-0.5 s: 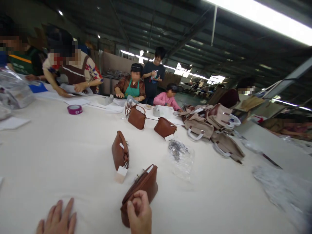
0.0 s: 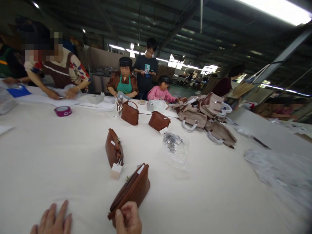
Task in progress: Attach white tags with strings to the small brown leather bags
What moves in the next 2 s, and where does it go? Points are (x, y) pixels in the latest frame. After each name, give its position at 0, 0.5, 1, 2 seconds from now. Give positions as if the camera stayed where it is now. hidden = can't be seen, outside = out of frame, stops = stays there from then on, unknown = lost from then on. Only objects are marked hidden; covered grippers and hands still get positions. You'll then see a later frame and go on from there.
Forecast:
small brown leather bag: (131, 194) (128, 204) (126, 206) (106, 225)

